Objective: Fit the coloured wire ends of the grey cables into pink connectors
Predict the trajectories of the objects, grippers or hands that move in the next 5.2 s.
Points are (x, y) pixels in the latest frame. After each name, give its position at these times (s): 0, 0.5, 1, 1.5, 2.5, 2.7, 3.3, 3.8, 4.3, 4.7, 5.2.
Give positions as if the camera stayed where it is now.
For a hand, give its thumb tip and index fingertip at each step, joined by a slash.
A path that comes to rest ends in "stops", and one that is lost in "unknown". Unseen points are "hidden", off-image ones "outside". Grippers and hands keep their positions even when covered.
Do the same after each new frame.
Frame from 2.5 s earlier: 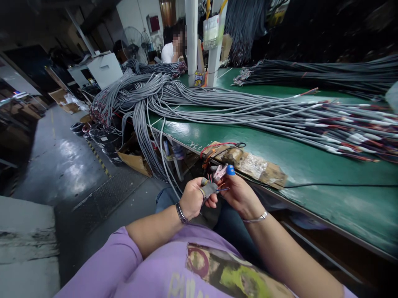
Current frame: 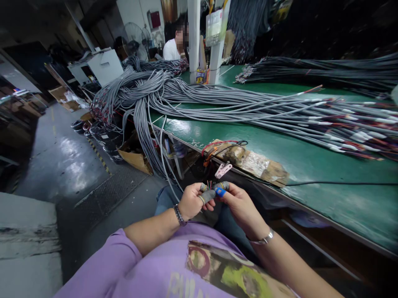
grey cable with coloured wire ends: (210, 191) (204, 188) (204, 187) (208, 183) (208, 181) (208, 181) (206, 187) (210, 192) stops
left hand: (218, 191)/(210, 197) (209, 185)/(206, 192) (208, 184)/(205, 190) (215, 179)/(210, 185) (213, 178)/(210, 185) (213, 178)/(210, 185) (212, 185)/(207, 191) (219, 192)/(213, 197) (216, 190)/(212, 196) (219, 196)/(215, 201) (216, 191)/(212, 198)
right hand: (215, 189)/(216, 192) (218, 185)/(217, 190) (222, 180)/(220, 187) (230, 163)/(222, 172) unknown

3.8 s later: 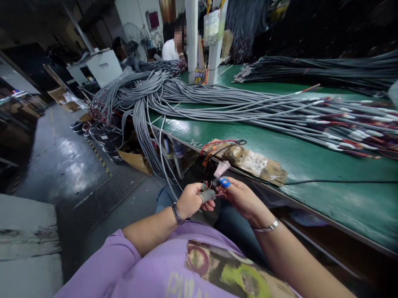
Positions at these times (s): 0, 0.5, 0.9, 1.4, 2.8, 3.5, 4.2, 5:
grey cable with coloured wire ends: (209, 191) (207, 190) (209, 192) (207, 191) (204, 187) (210, 181) (209, 185) (209, 180)
left hand: (219, 191)/(212, 196) (215, 189)/(211, 196) (218, 196)/(214, 201) (215, 190)/(212, 197) (212, 186)/(207, 193) (220, 180)/(214, 187) (216, 183)/(211, 190) (216, 178)/(213, 185)
right hand: (220, 182)/(218, 186) (217, 192)/(216, 192) (215, 191)/(214, 193) (215, 188)/(219, 195) (229, 174)/(228, 185) (231, 161)/(216, 168) (230, 163)/(218, 172) (232, 164)/(216, 168)

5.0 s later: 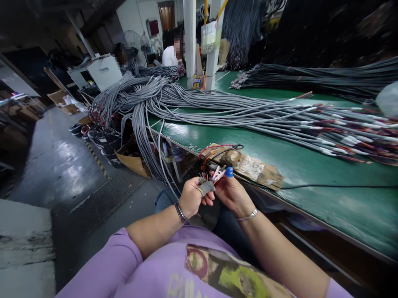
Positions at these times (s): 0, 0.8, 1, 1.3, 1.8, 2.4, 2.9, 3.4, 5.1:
left hand: (214, 182)/(211, 189) (209, 184)/(207, 189) (211, 180)/(209, 187) (212, 181)/(210, 189) (210, 181)/(208, 188) (211, 182)/(208, 188) (195, 187)/(194, 186) (189, 188)/(186, 191) (190, 149)/(191, 143)
right hand: (229, 168)/(213, 171) (226, 169)/(218, 176) (225, 169)/(217, 177) (230, 168)/(215, 175) (226, 166)/(218, 169) (232, 167)/(217, 171) (234, 182)/(226, 187) unknown

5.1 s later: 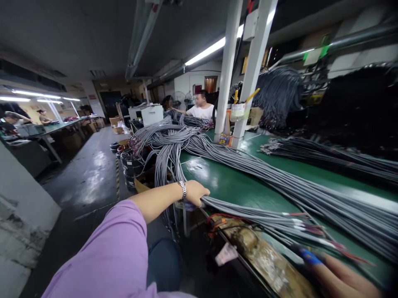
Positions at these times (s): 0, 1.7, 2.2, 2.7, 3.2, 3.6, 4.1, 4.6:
bundle of grey cables: (255, 216) (290, 288) (18, 254) (159, 261) (174, 255) (139, 241) (162, 244) (185, 250)
grey cable with coloured wire ends: hidden hidden hidden hidden hidden (195, 286) (203, 284) (195, 286)
left hand: (200, 205)/(204, 198) (252, 274)/(256, 253) (57, 245)/(75, 228) outside/(165, 277) (182, 296)/(189, 270) (152, 259)/(158, 256) (175, 265)/(174, 263) (201, 280)/(202, 273)

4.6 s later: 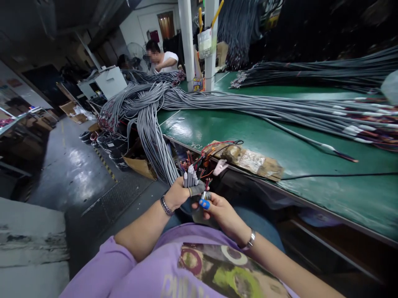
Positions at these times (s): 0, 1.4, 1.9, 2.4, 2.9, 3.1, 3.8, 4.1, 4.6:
left hand: (208, 189)/(207, 188) (209, 192)/(202, 194) stops
right hand: (199, 201)/(201, 202) (209, 192)/(213, 197) (208, 189)/(208, 188) (225, 180)/(224, 187) (207, 190)/(209, 195) (208, 193)/(209, 198) (211, 188)/(214, 195) (214, 191)/(217, 196) (211, 187)/(212, 190)

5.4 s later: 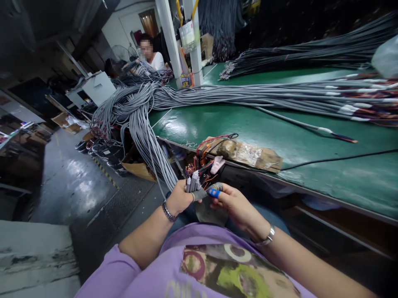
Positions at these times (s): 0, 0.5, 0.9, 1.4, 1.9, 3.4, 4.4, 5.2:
bundle of grey cables: (193, 182) (194, 169) (196, 164) (198, 163) (195, 171) (195, 183) (188, 184) (199, 172)
grey cable with coloured wire ends: (206, 192) (207, 186) (209, 181) (210, 180) (208, 184) (208, 186) (203, 188) (213, 179)
left hand: (211, 194)/(202, 195) (208, 183)/(203, 184) (210, 180)/(205, 181) (212, 179)/(207, 179) (212, 184)/(206, 184) (216, 188)/(208, 193) (205, 189)/(201, 191) (217, 178)/(211, 182)
right hand: (208, 191)/(211, 194) (225, 163)/(216, 173) (221, 161)/(218, 170) (224, 156)/(213, 164) (229, 157)/(215, 165) (214, 184)/(213, 186) (209, 184)/(210, 188) (228, 160)/(215, 169)

